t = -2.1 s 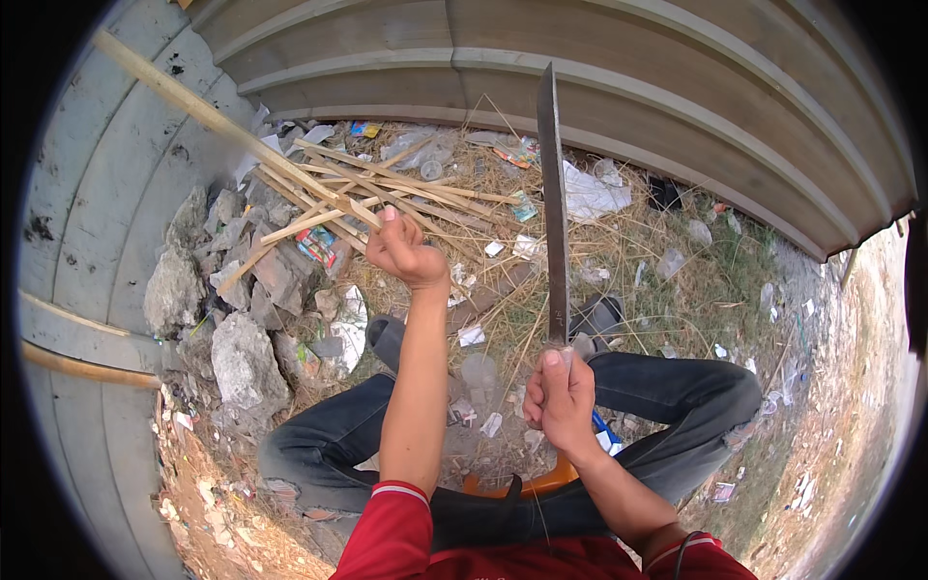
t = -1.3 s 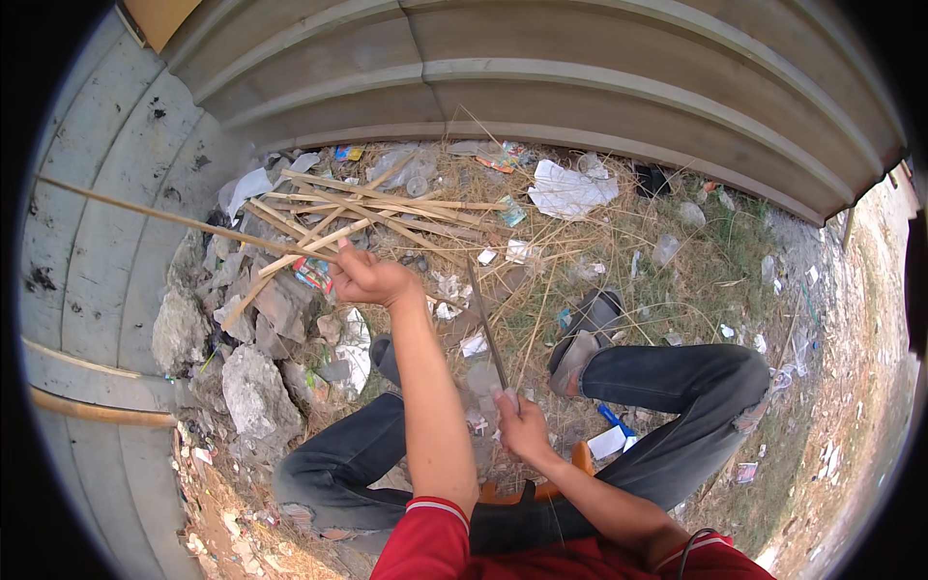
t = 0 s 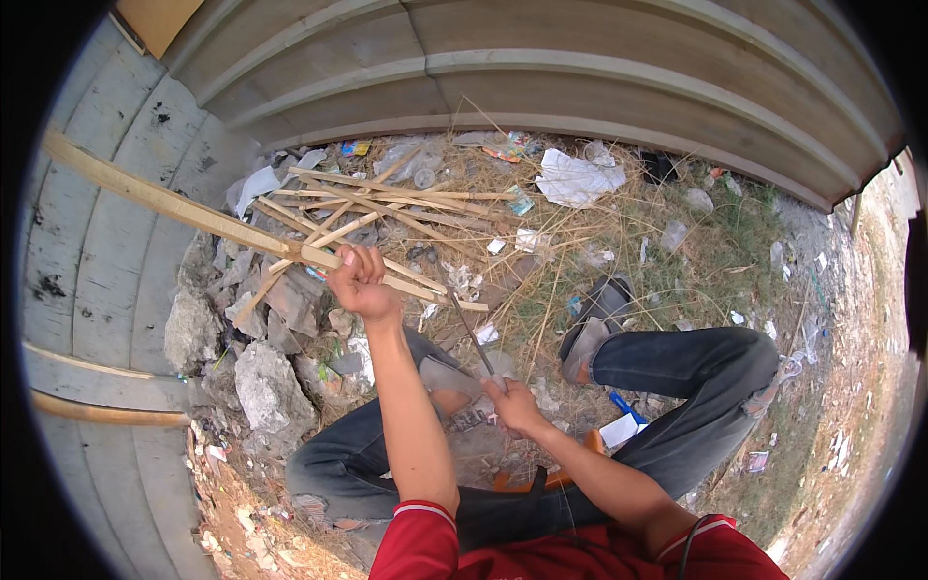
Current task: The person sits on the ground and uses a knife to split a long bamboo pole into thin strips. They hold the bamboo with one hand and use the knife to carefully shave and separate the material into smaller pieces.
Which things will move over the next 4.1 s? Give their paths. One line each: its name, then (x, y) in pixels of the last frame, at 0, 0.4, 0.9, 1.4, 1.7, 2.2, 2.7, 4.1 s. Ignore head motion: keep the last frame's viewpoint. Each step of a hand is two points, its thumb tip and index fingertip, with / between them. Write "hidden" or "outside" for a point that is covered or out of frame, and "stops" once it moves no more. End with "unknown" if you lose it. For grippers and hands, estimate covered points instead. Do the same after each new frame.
long bamboo strip: (283, 248) (272, 262) (301, 239) (279, 267) (282, 261) (306, 234) (303, 251) (299, 234)
machete: (476, 345) (476, 296) (486, 352) (509, 366) (498, 353) (501, 267) (518, 353) (522, 348)
left hand: (346, 254)/(353, 276) (337, 265)/(349, 286) (354, 252)/(364, 279) (341, 255)/(354, 284) (348, 254)/(355, 284) (372, 238)/(379, 271) (382, 245)/(387, 279) (374, 236)/(381, 270)
right hand: (481, 385)/(492, 393) (486, 384)/(496, 388) (496, 403)/(502, 419) (509, 394)/(515, 412) (499, 394)/(507, 406) (515, 378)/(516, 384) (533, 392)/(540, 401) (535, 383)/(553, 389)

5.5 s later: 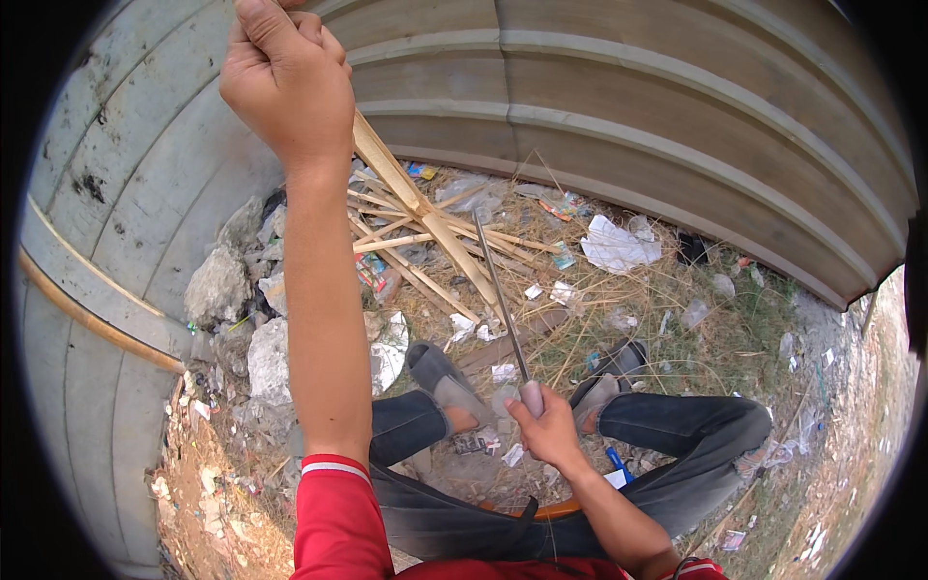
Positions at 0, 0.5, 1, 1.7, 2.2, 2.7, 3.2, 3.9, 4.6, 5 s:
long bamboo strip: (389, 171) (406, 176) (399, 183) (365, 168) (379, 185) (384, 178) (394, 178) (367, 178) (354, 186) (349, 217)
machete: (506, 319) (582, 219) (597, 218) (517, 227) (593, 219) (595, 193) (563, 167) (440, 247) (497, 386) (494, 266)
left hand: outside/(307, 2) (340, 54)/(380, 79) (329, 59)/(370, 87) (272, 75)/(324, 100) (249, 122)/(318, 119) (262, 118)/(335, 106) (271, 117)/(346, 105) (242, 134)/(325, 118) (243, 138)/(317, 129) (259, 117)/(285, 132)
right hand: (508, 401)/(520, 408) (572, 359)/(540, 381) (588, 350)/(553, 370) (519, 335)/(510, 359) (588, 338)/(560, 370) (576, 327)/(558, 353) (541, 328)/(527, 345) (468, 362)/(475, 352) (497, 402)/(503, 421) (499, 340)/(500, 357)

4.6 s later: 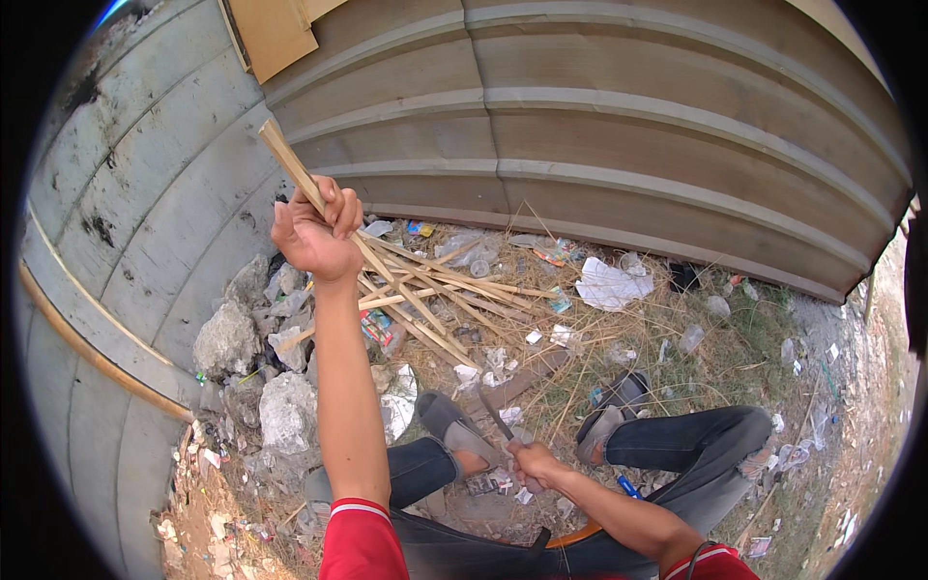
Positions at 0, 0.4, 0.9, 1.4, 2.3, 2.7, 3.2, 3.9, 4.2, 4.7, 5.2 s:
long bamboo strip: (364, 251) (360, 278) (365, 272) (351, 270) (327, 355) (307, 411) (465, 461) (442, 421) (490, 452) (385, 457) (376, 448)
machete: (503, 428) (490, 316) (475, 295) (562, 357) (695, 453) stops
blue utility knife: (629, 487) (629, 487) (629, 487) (629, 487) (629, 487) (628, 469) (557, 478) (486, 445) (463, 524) (408, 579) (386, 560)
left hand: (266, 207)/(328, 201) (277, 188)/(300, 202) (294, 179)/(300, 207) (270, 191)/(279, 209) (173, 318)/(195, 339) (150, 505)/(174, 504) (262, 567)/(287, 569) (428, 569)/(401, 518) (486, 508)/(497, 473) (392, 499)/(410, 480) (387, 507)/(405, 487)
right hand: (504, 443)/(511, 460) (500, 381)/(502, 397) (501, 381)/(500, 410) (581, 401)/(586, 423) (635, 488)/(643, 476) (627, 474)/(630, 462) (589, 363)/(573, 344) (428, 366)/(430, 366) (491, 422)/(483, 408) (487, 528)/(484, 516) (467, 502)/(461, 495)

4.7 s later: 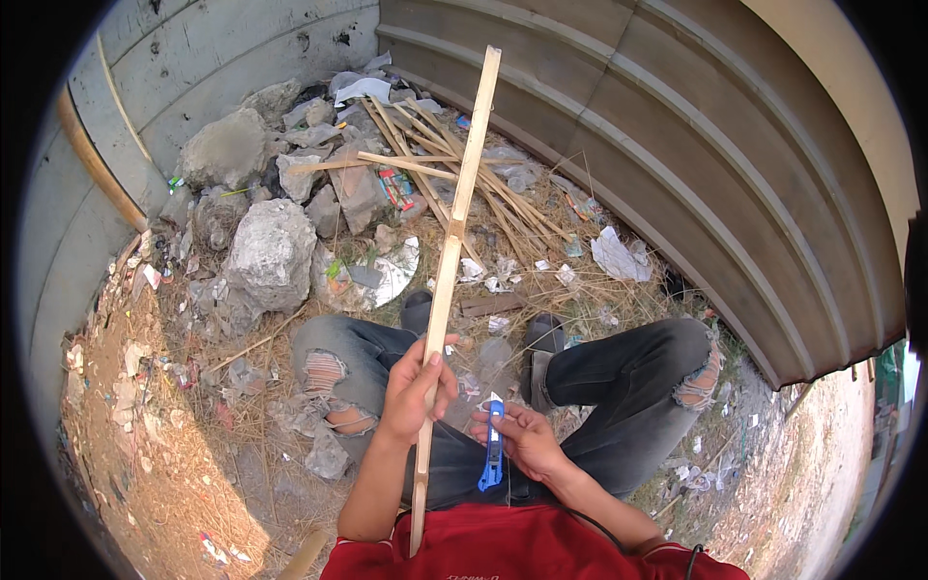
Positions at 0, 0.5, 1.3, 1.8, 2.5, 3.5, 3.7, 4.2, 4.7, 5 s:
long bamboo strip: (441, 302) (438, 288) (426, 296) (451, 303) (464, 300) (519, 356) (537, 398) (491, 413) (404, 381) (333, 319)
blue utility knife: (494, 442) (484, 414) (512, 428) (532, 388) (558, 384) (659, 315) (650, 319) (567, 354) (538, 376) (541, 367)
left hand: (434, 352)/(453, 337) (428, 360)/(447, 343) (419, 350)/(441, 336) (441, 351)/(462, 339) (454, 343)/(472, 333) (497, 424)/(506, 411) (504, 452)/(506, 436) (490, 415)/(488, 398) (412, 352)/(405, 330) (339, 262)/(329, 237)
right hand: (493, 418)/(485, 406) (488, 382)/(474, 375) (508, 392)/(497, 384) (532, 366)/(518, 349) (547, 364)/(528, 351) (613, 308)/(606, 279) (599, 317)/(599, 293) (530, 353)/(523, 350) (534, 352)/(508, 360) (531, 344)/(506, 351)

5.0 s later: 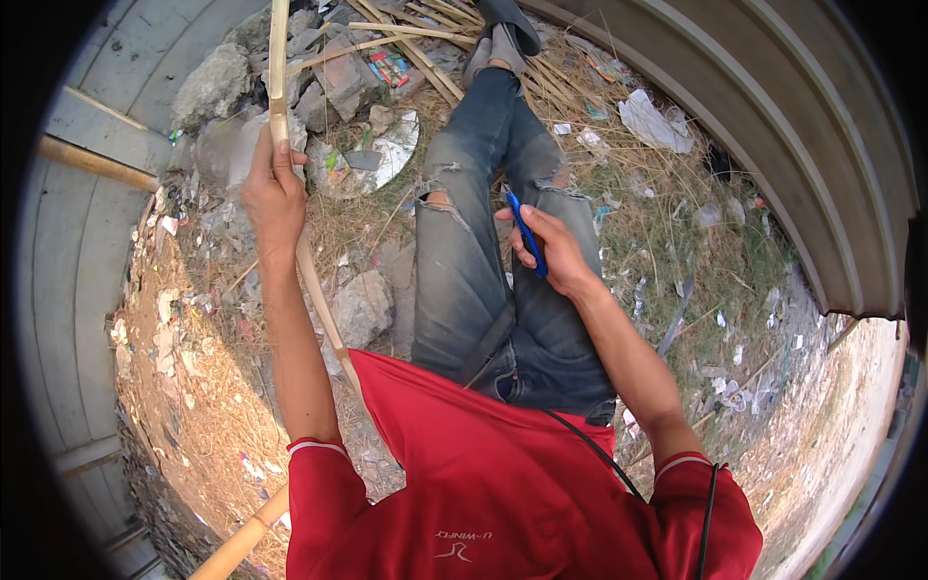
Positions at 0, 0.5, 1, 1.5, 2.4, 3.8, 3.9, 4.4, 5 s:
long bamboo strip: (287, 203) (267, 216) (403, 289) (423, 320) (408, 338) (410, 327) stops
blue utility knife: (525, 233) (465, 325) (506, 252) (501, 248) (457, 288) (347, 471) (351, 463) (348, 462) (330, 449)
left hand: (281, 143)/(274, 123) (269, 167)/(280, 153) (441, 256)/(431, 254) (448, 281)/(447, 282) (433, 310)/(420, 311) (424, 308)/(416, 320) stops
right hand: (525, 208)/(499, 218) (457, 371)/(451, 339) (498, 265)/(505, 280) (487, 248)/(505, 264) (446, 293)/(471, 296) (449, 548)/(481, 552) (443, 543)/(478, 550) (407, 530)/(464, 547) (361, 521)/(446, 553)

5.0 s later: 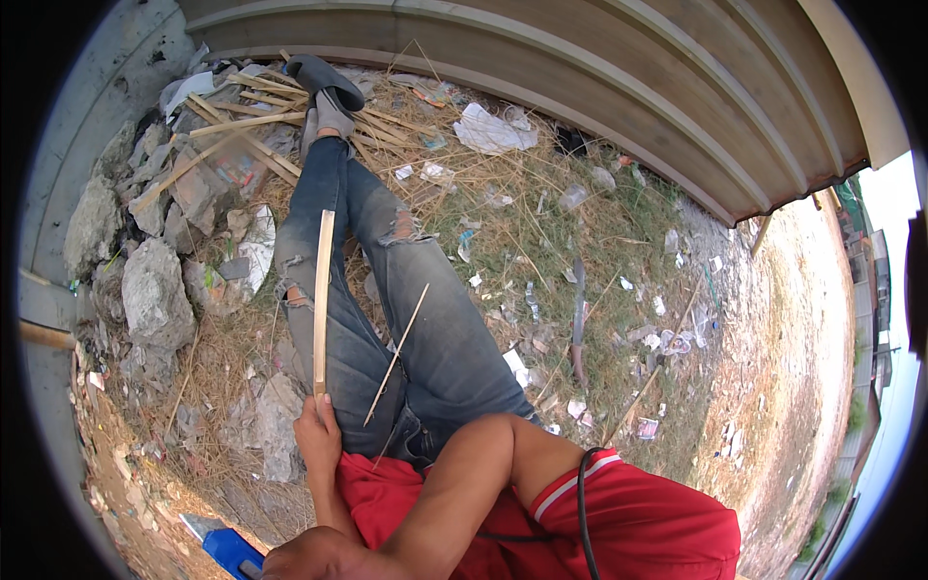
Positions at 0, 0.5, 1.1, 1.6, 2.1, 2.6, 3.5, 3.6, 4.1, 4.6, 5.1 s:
long bamboo strip: (320, 418) (321, 417) (319, 418) (319, 418) (319, 416) (324, 418) (325, 437) (323, 418) (326, 419) (322, 462) (316, 431)
blue utility knife: (232, 552) (211, 559) (203, 561) (202, 553) (198, 541) (353, 349) (378, 229) (352, 305) (347, 368) (418, 166) (344, 333)
left hand: (325, 396)/(324, 409) (324, 395)/(323, 408) (324, 396)/(323, 409) (323, 396)/(322, 407) (323, 395)/(322, 409) (333, 392)/(329, 401) (327, 410)/(325, 404) (326, 393)/(321, 381) (331, 392)/(320, 373) (329, 434)/(323, 419) (320, 402)/(320, 398)
right hand: outside outside outside outside (205, 573)/outside (340, 360)/(366, 355) (365, 237)/(396, 247) (343, 310)/(375, 308) (337, 377)/(367, 367) (396, 172)/(419, 191) (334, 342)/(367, 338)

